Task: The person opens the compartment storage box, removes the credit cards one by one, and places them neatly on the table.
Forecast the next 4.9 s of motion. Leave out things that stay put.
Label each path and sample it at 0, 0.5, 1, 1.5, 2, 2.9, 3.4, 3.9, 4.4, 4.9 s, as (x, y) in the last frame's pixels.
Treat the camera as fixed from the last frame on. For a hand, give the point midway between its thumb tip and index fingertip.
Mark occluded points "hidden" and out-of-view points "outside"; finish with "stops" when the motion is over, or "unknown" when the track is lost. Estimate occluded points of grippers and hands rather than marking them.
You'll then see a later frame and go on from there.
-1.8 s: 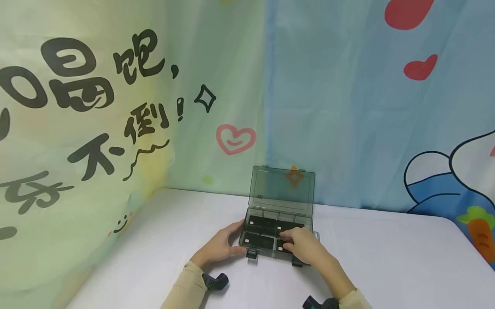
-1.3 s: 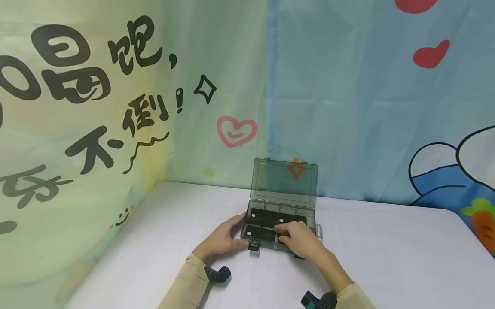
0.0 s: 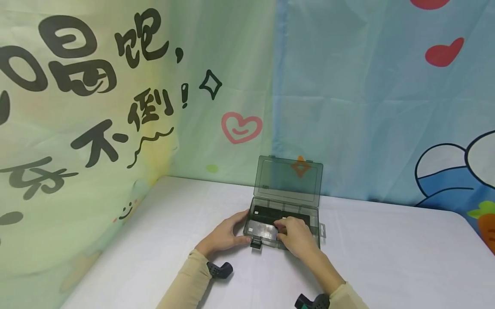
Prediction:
black credit card: (263, 231) (262, 230) (262, 229) (262, 228) (263, 226) (272, 218) (301, 207) (332, 204) (348, 212) (351, 222)
right hand: (281, 228) (278, 228) (276, 229) (276, 227) (279, 223) (291, 212) (319, 201) (351, 199) (366, 207) (367, 217)

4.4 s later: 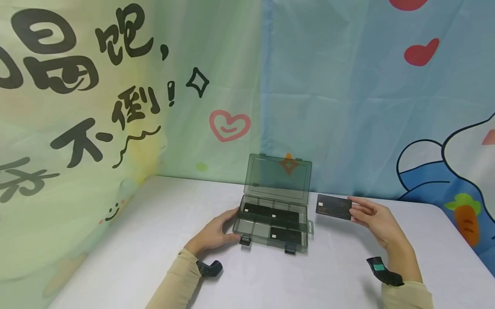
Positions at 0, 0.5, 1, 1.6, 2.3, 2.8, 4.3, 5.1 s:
black credit card: (334, 207) (337, 217) (339, 221) stops
right hand: (352, 202) (352, 211) (355, 216) (355, 215) (356, 219) (355, 219) (330, 208) (306, 219)

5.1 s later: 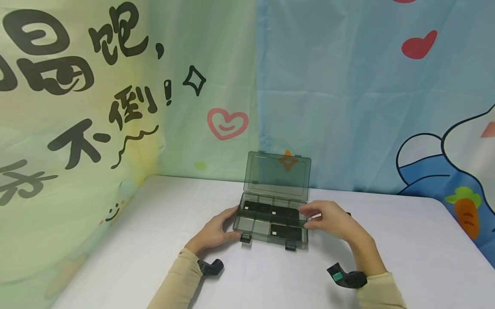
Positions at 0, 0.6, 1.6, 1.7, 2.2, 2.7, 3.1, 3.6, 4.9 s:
right hand: (306, 215) (298, 225) (293, 231) (293, 231) (293, 230) stops

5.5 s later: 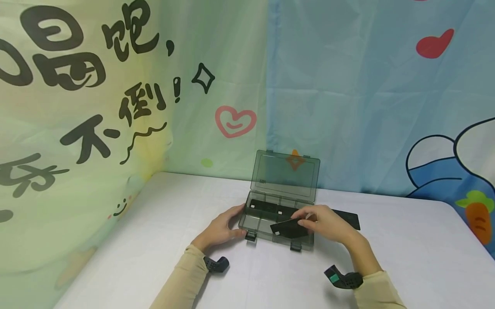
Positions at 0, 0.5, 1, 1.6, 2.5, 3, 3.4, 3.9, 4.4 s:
black credit card: (288, 228) (291, 228) (294, 226) (314, 221) (355, 213) (369, 215) (375, 218) (379, 221) (378, 224)
right hand: (300, 218) (302, 220) (307, 218) (328, 209) (373, 204) (386, 207) (392, 211) (398, 215) (396, 220)

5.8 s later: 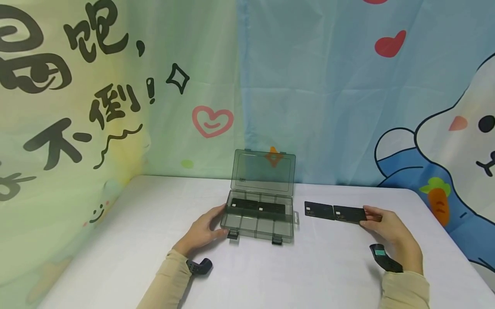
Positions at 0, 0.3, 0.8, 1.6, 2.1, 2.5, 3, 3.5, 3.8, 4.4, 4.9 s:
right hand: (364, 213) (364, 212) (366, 214) (366, 214) (360, 203) (325, 188) (297, 197) (287, 202) (282, 204) stops

